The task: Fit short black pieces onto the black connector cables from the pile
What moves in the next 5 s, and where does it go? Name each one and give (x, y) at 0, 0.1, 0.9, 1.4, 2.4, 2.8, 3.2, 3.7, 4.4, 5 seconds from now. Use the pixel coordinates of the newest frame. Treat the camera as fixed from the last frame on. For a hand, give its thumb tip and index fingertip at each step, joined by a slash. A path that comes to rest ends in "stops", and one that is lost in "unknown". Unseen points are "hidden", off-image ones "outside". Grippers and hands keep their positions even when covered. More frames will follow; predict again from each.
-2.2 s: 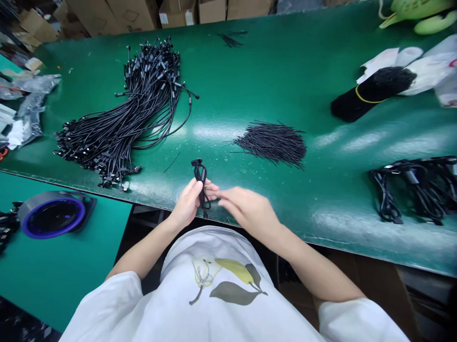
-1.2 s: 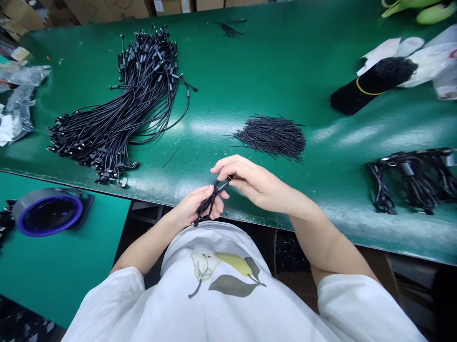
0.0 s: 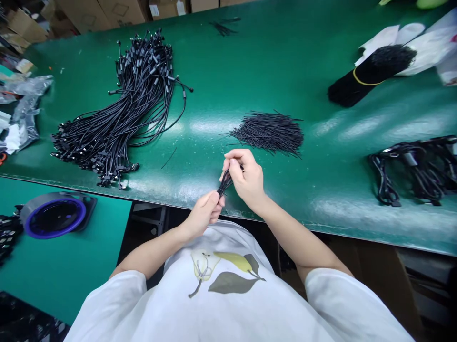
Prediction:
black connector cable: (224, 184) (223, 181) (246, 179) (250, 179) (232, 188) (220, 183) (221, 185) (223, 183) (226, 187) (229, 200)
left hand: (222, 191)/(222, 204) (219, 184)/(217, 200) (242, 208)/(239, 195) (242, 212)/(237, 200) (228, 189)/(231, 178) (222, 175)/(218, 177) (220, 175)/(217, 178) (226, 175)/(223, 178) (221, 186)/(224, 179) (220, 209)/(215, 216)
right hand: (231, 158)/(226, 156) (233, 155)/(229, 150) (254, 161)/(244, 164) (255, 163)/(246, 166) (225, 192)/(223, 186) (219, 189)/(220, 169) (218, 191)/(217, 171) (219, 185)/(222, 170) (221, 190)/(222, 179) (231, 208)/(226, 194)

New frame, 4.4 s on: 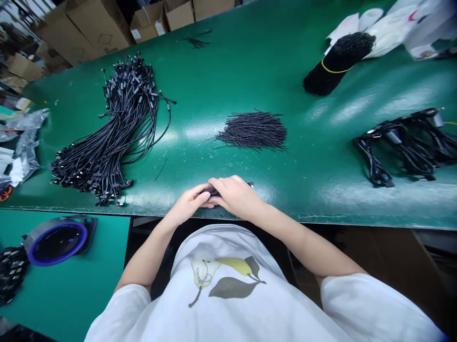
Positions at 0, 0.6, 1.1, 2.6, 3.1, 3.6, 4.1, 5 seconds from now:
black connector cable: (216, 192) (219, 205) (218, 201) (217, 215) (221, 221) (216, 214) (213, 205) (210, 203)
left hand: (209, 192)/(214, 184) (212, 214)/(209, 222) (216, 214)/(217, 215) (220, 210)/(224, 221) (221, 223)/(229, 229) (216, 208)/(228, 215) (210, 213)/(208, 192) (206, 203)/(217, 198)
right hand: (211, 195)/(211, 185) (221, 213)/(216, 199) (226, 199)/(221, 187) (229, 201)/(217, 186) (232, 213)/(222, 215) (228, 203)/(219, 195) (231, 206)/(225, 200) (220, 196)/(218, 194)

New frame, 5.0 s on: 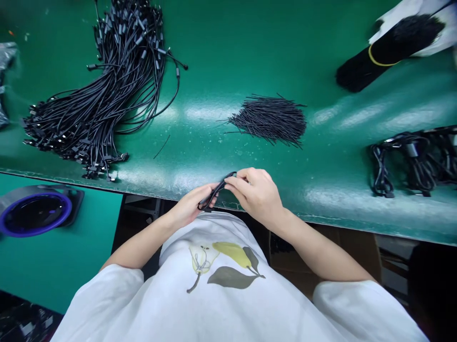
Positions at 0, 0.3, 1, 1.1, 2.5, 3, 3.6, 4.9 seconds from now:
black connector cable: (216, 191) (214, 178) (220, 180) (219, 178) (217, 180) (210, 170) (214, 190) (217, 201)
left hand: (214, 190)/(223, 186) (218, 192)/(222, 187) (219, 191)/(224, 192) (217, 188)/(224, 191) (214, 184)/(216, 186) (213, 173)/(212, 173) (217, 180)/(229, 190) (226, 189)/(228, 201)
right hand: (230, 185)/(227, 182) (237, 178)/(235, 170) (228, 174)/(219, 158) (228, 173)/(219, 165) (221, 182)/(226, 186) (217, 178)/(214, 177) (226, 177)/(227, 182) (228, 180)/(229, 184)

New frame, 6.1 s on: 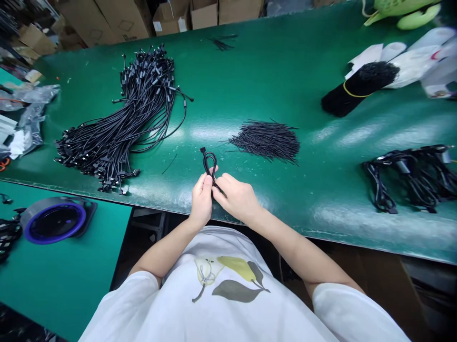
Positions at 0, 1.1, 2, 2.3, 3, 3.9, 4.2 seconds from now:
black connector cable: (211, 175) (210, 172) (207, 168) (236, 182) (238, 195) (231, 201) (235, 207)
left hand: (210, 175)/(218, 168) (208, 167)/(214, 163) (209, 162)/(211, 159) (240, 183)/(242, 186) (235, 203)/(237, 208) (230, 206)/(231, 213) (239, 201)/(234, 204)
right hand: (214, 186)/(217, 190) (215, 189)/(211, 184) (223, 190)/(222, 174) (229, 167)/(229, 155) (258, 188)/(247, 184) (242, 187)/(235, 186) (233, 206)/(240, 205)

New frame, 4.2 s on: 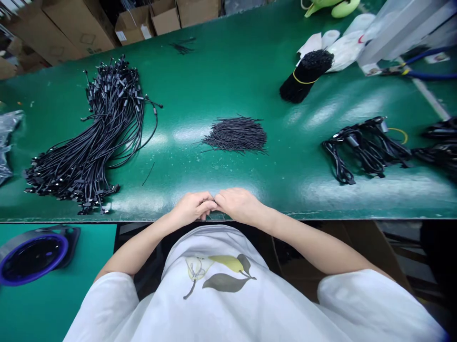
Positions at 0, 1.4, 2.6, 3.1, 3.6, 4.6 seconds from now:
black connector cable: hidden hidden (122, 150) (143, 187) (134, 186) (158, 191)
left hand: (214, 200)/(212, 204) (133, 167)/(130, 161) (98, 216)/(110, 208) (101, 204)/(114, 204) (95, 211)/(115, 209) (147, 193)/(163, 196)
right hand: (212, 206)/(219, 202) (240, 188)/(235, 186) (134, 80)/(149, 90) (172, 172)/(174, 176) (190, 150)/(190, 151) (159, 175)/(167, 177)

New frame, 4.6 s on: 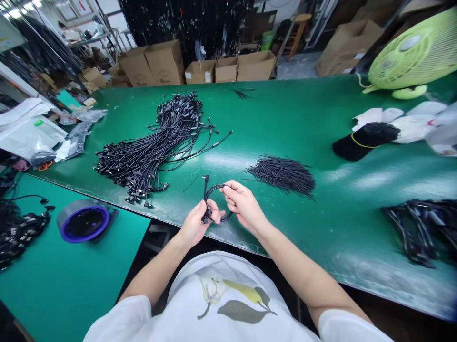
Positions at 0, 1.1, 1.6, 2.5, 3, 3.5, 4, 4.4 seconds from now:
black connector cable: (214, 199) (237, 216) (244, 215) (242, 205) (239, 205) (234, 205) (243, 204) hidden
left hand: (207, 198)/(215, 206) (237, 212)/(243, 226) (244, 218)/(242, 229) (243, 210)/(245, 204) (240, 209)/(242, 200) (236, 208)/(239, 200) (236, 215)/(242, 207) (244, 223)/(242, 213)
right hand: (222, 186)/(222, 191) (241, 168)/(233, 183) (250, 181)/(245, 190) (282, 187)/(279, 189) (253, 201)/(250, 203) (253, 202)/(250, 204) (239, 220)/(232, 220) (236, 230)/(241, 228)

